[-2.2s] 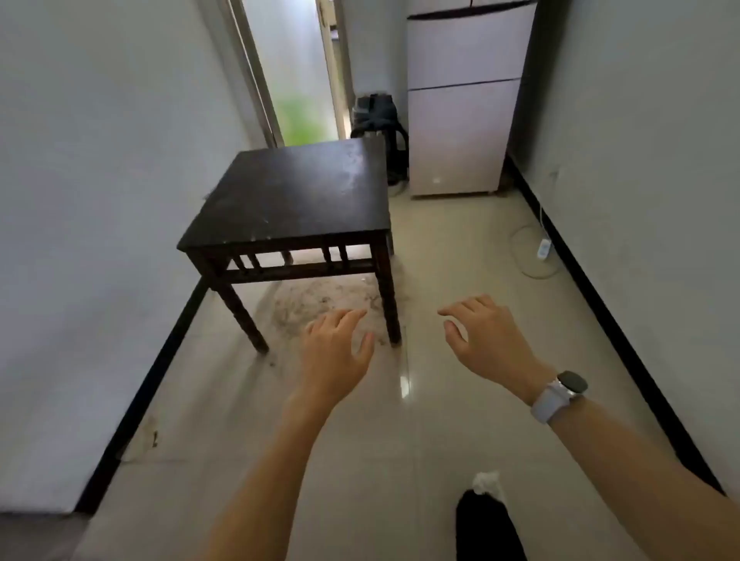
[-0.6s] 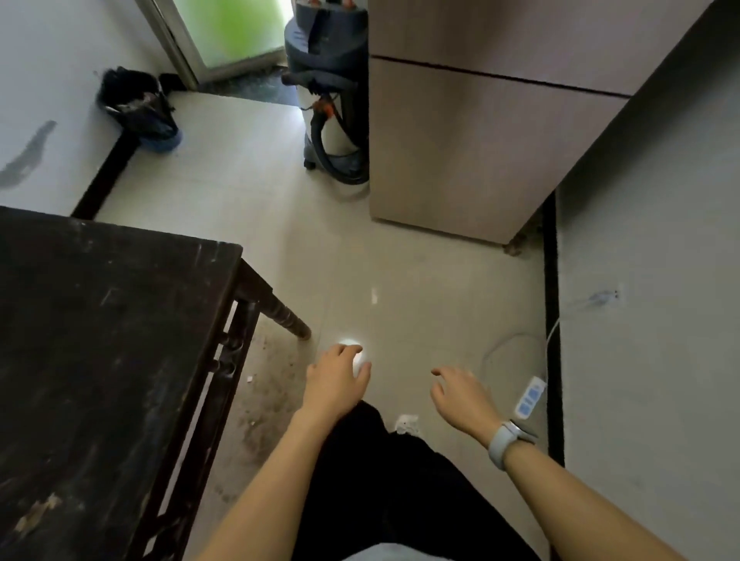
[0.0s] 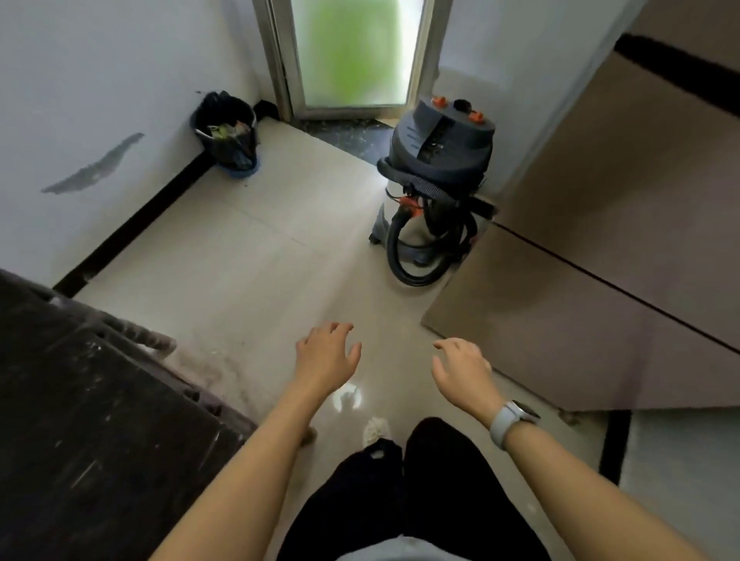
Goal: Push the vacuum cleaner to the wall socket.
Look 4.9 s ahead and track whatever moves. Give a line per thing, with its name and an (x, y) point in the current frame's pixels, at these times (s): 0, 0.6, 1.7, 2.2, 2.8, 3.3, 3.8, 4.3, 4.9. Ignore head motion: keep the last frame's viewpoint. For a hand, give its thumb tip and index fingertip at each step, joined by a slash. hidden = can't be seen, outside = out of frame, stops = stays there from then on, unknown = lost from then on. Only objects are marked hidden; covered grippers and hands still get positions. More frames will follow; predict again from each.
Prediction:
grey canister vacuum cleaner: (434, 179) (434, 179) (434, 179) (435, 179) (391, 189) (344, 228) (324, 286) (368, 335) (468, 408)
black and orange vacuum nozzle with hose: (409, 205) hidden hidden hidden (398, 212) (307, 251) (256, 306) (291, 350) (393, 440)
left hand: (358, 339)/(349, 320) (319, 117)/(313, 110) (429, 95)/(445, 90) (432, 107)/(445, 111) (392, 125)/(411, 130) (352, 167)/(370, 179) (334, 233)/(356, 252) (388, 294)/(420, 309) (508, 382)/(541, 397)
right hand: (435, 355)/(433, 340) (367, 133)/(368, 129) (442, 120)/(461, 131) (440, 121)/(449, 138) (390, 131)/(384, 149) (336, 177)/(325, 195) (315, 244)/(299, 257) (366, 297)/(352, 307) (483, 385)/(465, 394)

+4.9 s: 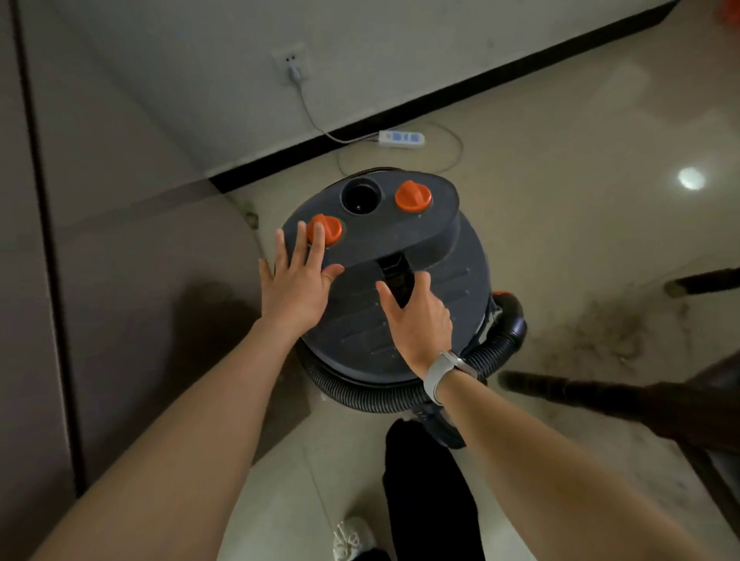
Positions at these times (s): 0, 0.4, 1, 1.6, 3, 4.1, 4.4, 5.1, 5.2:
grey canister vacuum cleaner: (384, 278) (359, 181) (324, 117) (318, 112) (320, 130) stops
black power plug with cord: hidden hidden hidden (416, 142) (418, 127) (415, 94) (414, 88) (418, 79) (414, 67)
black and orange vacuum nozzle with hose: (506, 305) (478, 221) (444, 183) (439, 214) (443, 188) stops
left hand: (339, 261)/(316, 219) (313, 162)/(289, 126) (272, 84)/(253, 47) (349, 108)/(313, 102) (350, 116)/(310, 107) (370, 116)/(312, 104) (367, 121)/(311, 107) (428, 135)/(416, 127) (424, 118)/(413, 110)
right hand: (380, 280)/(404, 288) (352, 171)/(378, 164) (304, 94)/(329, 93) (421, 120)/(422, 121) (417, 118)/(407, 117) (411, 75)/(412, 81) (407, 74)/(410, 76) (410, 51)/(406, 57) (403, 36)/(398, 42)

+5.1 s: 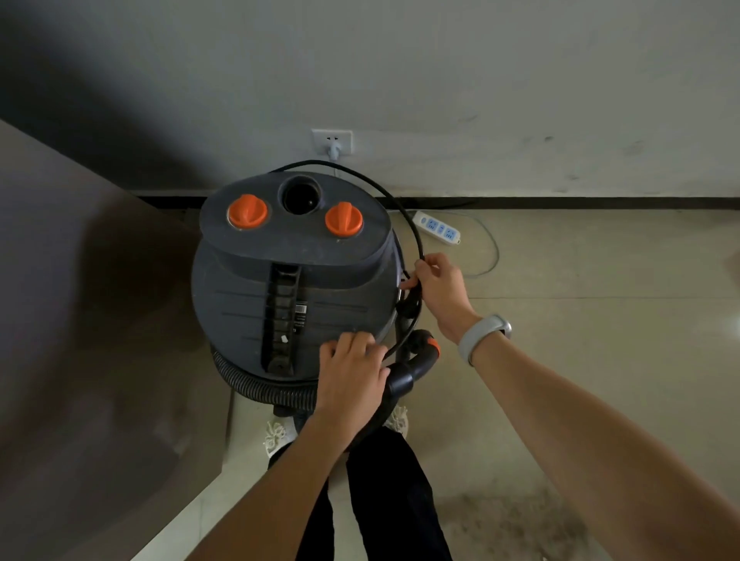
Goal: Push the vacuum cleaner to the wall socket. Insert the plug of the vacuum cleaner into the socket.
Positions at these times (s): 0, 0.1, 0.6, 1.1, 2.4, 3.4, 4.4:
black power plug with cord: (410, 303) (407, 295) (369, 282) (313, 329) outside outside (497, 204)
left hand: (389, 376)/(385, 353) (388, 364)/(389, 334) (301, 339)/(294, 295) (184, 347)/(176, 341) outside outside (500, 250)/(484, 252)
right hand: (419, 263)/(415, 260) (415, 249)/(410, 246) (353, 219)/(339, 214) (312, 325)/(295, 324) outside outside (502, 197)/(498, 197)

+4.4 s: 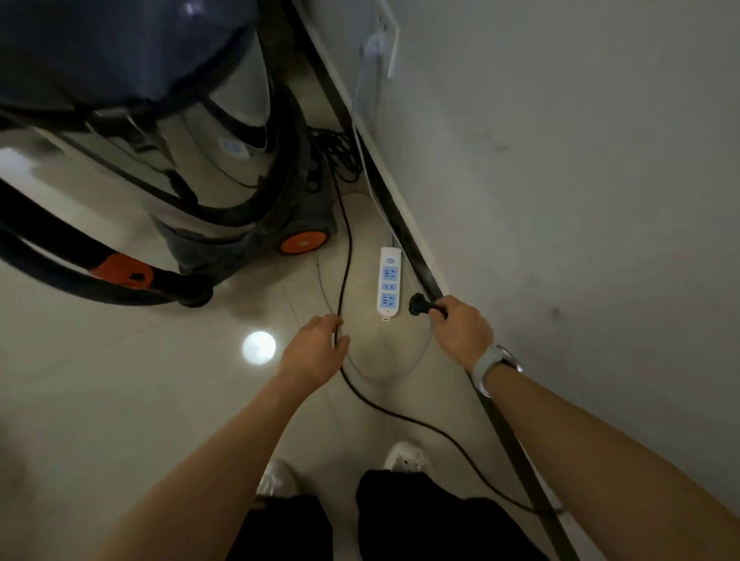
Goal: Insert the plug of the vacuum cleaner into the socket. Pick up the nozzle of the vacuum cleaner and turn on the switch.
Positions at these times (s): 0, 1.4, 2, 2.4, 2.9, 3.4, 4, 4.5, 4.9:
black power plug with cord: (422, 305) (384, 300) stops
black and orange vacuum nozzle with hose: (124, 272) (124, 272) (124, 272) (124, 272) (124, 272) (147, 283) outside outside outside
left hand: (346, 334)/(339, 316) (357, 317)/(346, 286) (335, 309)/(324, 276) (201, 259)/(194, 208) outside outside outside unknown
right hand: (434, 305)/(437, 305) (395, 315)/(393, 305) (379, 310)/(384, 297) (277, 249)/(298, 240) outside outside outside outside outside

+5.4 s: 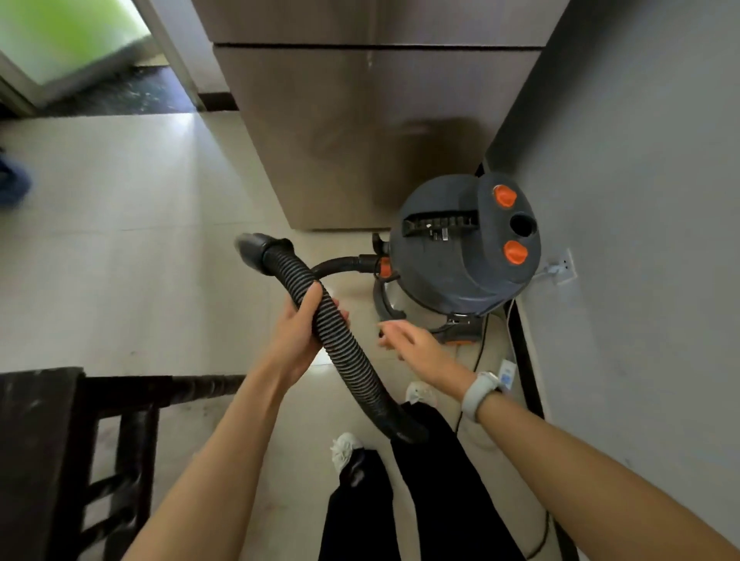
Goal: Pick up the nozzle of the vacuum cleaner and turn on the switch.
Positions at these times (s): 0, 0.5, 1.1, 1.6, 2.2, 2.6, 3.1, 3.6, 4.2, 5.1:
black and orange vacuum nozzle with hose: (252, 248) (345, 227) (363, 290) (381, 369) (329, 305) (367, 316) (410, 292) stops
left hand: (320, 283)/(323, 285) (363, 404)/(354, 354) (368, 383)/(350, 354) (443, 440)/(437, 419) (369, 346)/(356, 340) (400, 330)/(396, 333) (455, 275)/(444, 273) (461, 268)/(445, 265) stops
right hand: (381, 329)/(373, 331) (321, 256)/(336, 265) (421, 348)/(430, 328) (486, 507)/(489, 481) (427, 390)/(419, 374) (493, 306)/(488, 295) (513, 256)/(513, 250) (510, 255)/(513, 253) (508, 251)/(513, 250) (504, 188)/(504, 186)

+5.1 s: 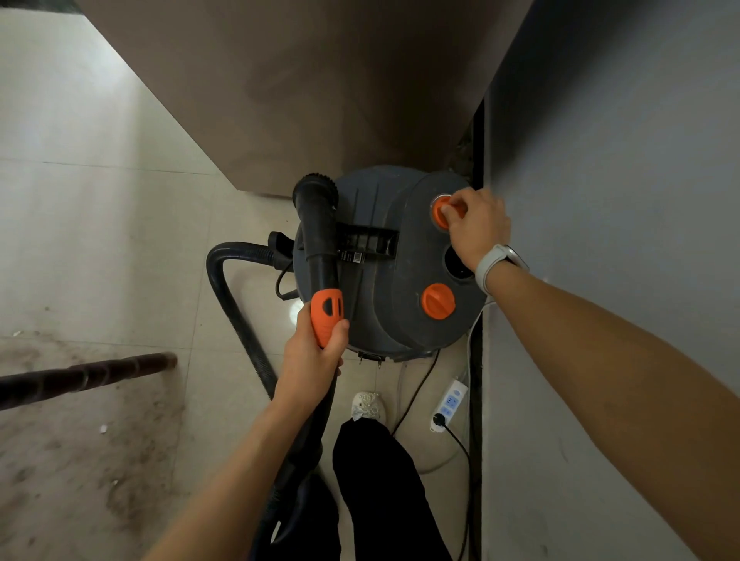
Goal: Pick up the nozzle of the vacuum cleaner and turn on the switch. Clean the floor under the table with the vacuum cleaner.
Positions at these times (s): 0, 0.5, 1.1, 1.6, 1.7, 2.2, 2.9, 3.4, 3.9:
black and orange vacuum nozzle with hose: (327, 311) (293, 317) outside outside outside outside outside outside outside
left hand: (344, 318)/(326, 303) (312, 322)/(304, 314) outside outside outside (186, 556)/(196, 549) outside outside outside
right hand: (448, 203)/(454, 198) (375, 300)/(380, 273) outside outside outside (206, 538)/(204, 526) outside/(185, 556) outside outside

